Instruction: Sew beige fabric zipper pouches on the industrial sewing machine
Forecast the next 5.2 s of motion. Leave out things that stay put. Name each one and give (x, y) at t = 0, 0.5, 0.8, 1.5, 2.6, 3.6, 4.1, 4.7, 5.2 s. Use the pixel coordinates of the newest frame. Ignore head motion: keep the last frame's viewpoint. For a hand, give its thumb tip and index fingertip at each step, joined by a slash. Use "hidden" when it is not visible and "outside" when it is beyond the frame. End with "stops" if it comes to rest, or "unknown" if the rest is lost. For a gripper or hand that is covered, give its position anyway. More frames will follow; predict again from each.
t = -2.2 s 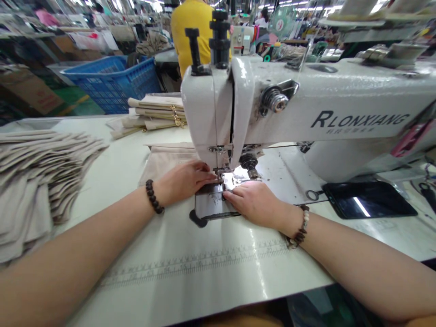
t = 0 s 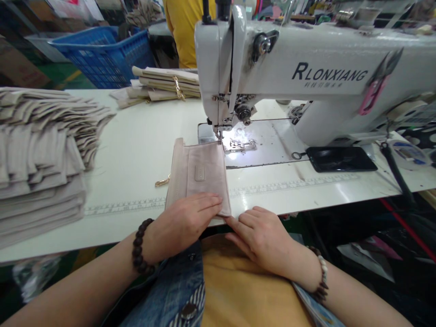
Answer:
beige zipper pouch: (198, 180) (198, 180) (198, 180) (197, 182) (197, 162) (193, 129) (192, 125) (176, 146) (177, 160)
left hand: (213, 213)/(224, 208) (212, 215)/(225, 211) (212, 215)/(224, 212) (217, 217)/(223, 210) (220, 186)/(222, 192) (214, 151)/(218, 152) (213, 146)/(217, 146) (200, 177)/(206, 159) (212, 168)/(221, 161)
right hand: (227, 236)/(227, 224) (227, 235)/(228, 225) (229, 233)/(228, 224) (233, 224)/(230, 214) (230, 194)/(232, 202) (227, 161)/(225, 161) (226, 161)/(224, 161) (224, 160)/(227, 162) (230, 170)/(229, 171)

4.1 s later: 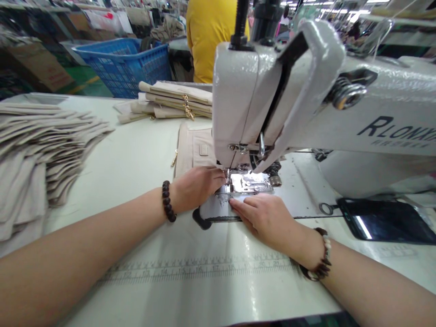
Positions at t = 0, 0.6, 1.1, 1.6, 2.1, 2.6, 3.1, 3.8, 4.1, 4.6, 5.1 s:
beige zipper pouch: (199, 156) (177, 188) (174, 213) (180, 205) (182, 182) (181, 179) (180, 179) (181, 175) (181, 174) (182, 175) (142, 162)
left hand: (222, 185)/(226, 184) (200, 237)/(212, 208) (220, 241)/(232, 222) (223, 229)/(234, 226) (224, 198)/(234, 197) (220, 199)/(230, 194) (215, 202)/(229, 197) (215, 192)/(229, 187) (214, 192)/(229, 186) (215, 192)/(230, 189) (152, 154)/(167, 163)
right hand: (237, 209)/(233, 206) (236, 217)/(238, 212) (246, 244)/(242, 242) (243, 242)/(244, 245) (234, 203)/(241, 207) (246, 212)/(261, 220) (233, 216)/(237, 200) (233, 205)/(236, 188) (234, 204)/(236, 187) (236, 202)/(236, 189) (243, 201)/(243, 193)

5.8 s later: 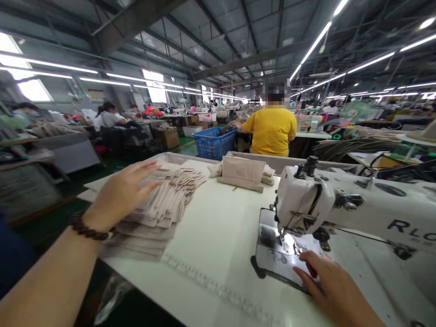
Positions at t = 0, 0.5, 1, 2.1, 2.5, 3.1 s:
beige zipper pouch: (140, 186) (135, 189) (143, 171) outside outside (226, 325)
left hand: (165, 184)/(166, 170) (135, 206)/(142, 190) (121, 168)/(128, 162) outside/(259, 312) outside/(263, 316) outside/(280, 320)
right hand: (298, 267)/(301, 264) (324, 288)/(324, 273) unknown

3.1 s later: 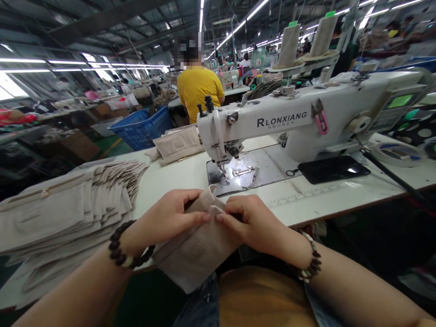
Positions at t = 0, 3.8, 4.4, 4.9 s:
beige zipper pouch: (198, 241) (196, 217) (190, 209) (205, 198)
left hand: (211, 219)/(214, 208) (215, 177)/(213, 184) (207, 177)/(203, 180) unknown
right hand: (220, 219)/(235, 231) (228, 199)/(222, 199) (215, 194)/(217, 197) (231, 188)/(230, 190)

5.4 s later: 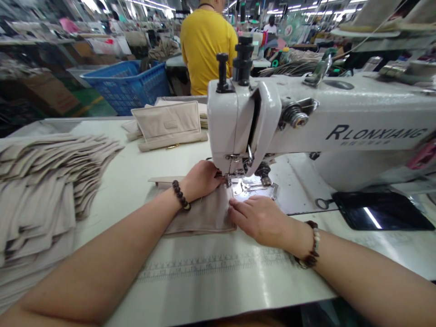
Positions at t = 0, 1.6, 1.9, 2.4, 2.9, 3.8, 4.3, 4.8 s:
beige zipper pouch: (199, 209) (203, 198) (195, 193) (187, 192) (187, 193) (188, 184) stops
metal swing-away seam guide: (262, 188) (262, 188) (268, 199) (245, 187) (249, 185) stops
left hand: (224, 177)/(224, 177) (223, 169)/(225, 169) (221, 194)/(220, 190) (229, 209)/(231, 205) (233, 212)/(234, 208) (235, 201)/(232, 200) (232, 205)/(232, 203) (231, 207)/(232, 205)
right hand: (236, 217)/(234, 216) (234, 202)/(230, 203) (275, 215)/(262, 199) (243, 198)/(249, 197) (238, 222)/(233, 214) (238, 202)/(238, 198) (238, 203)/(237, 204) (238, 206)/(239, 207)

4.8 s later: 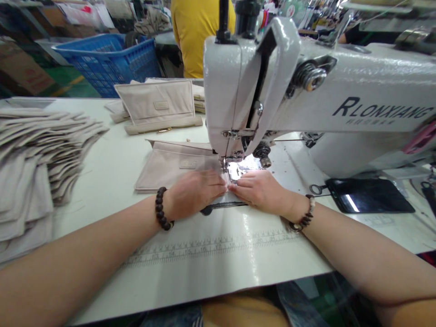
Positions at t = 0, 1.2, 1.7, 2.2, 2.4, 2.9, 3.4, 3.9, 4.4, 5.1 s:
beige zipper pouch: (178, 168) (181, 154) (180, 154) (176, 203) (187, 226) (193, 222) (201, 238) (200, 233) (202, 229) (201, 233)
left hand: (226, 191)/(227, 191) (223, 174)/(224, 176) (224, 171)/(224, 174) (205, 183)/(210, 175) (207, 207)/(215, 194) (206, 276)/(218, 231) (223, 296)/(239, 274) (226, 298)/(239, 276) (225, 294)/(226, 285) (233, 293)/(233, 278)
right hand: (233, 192)/(234, 192) (234, 191)/(234, 190) (233, 191)/(234, 191) (234, 193)/(234, 191) (237, 193)/(236, 192) (244, 216)/(246, 216) (237, 313)/(232, 279) (240, 317)/(235, 291) (244, 320)/(238, 292) (255, 294)/(242, 280)

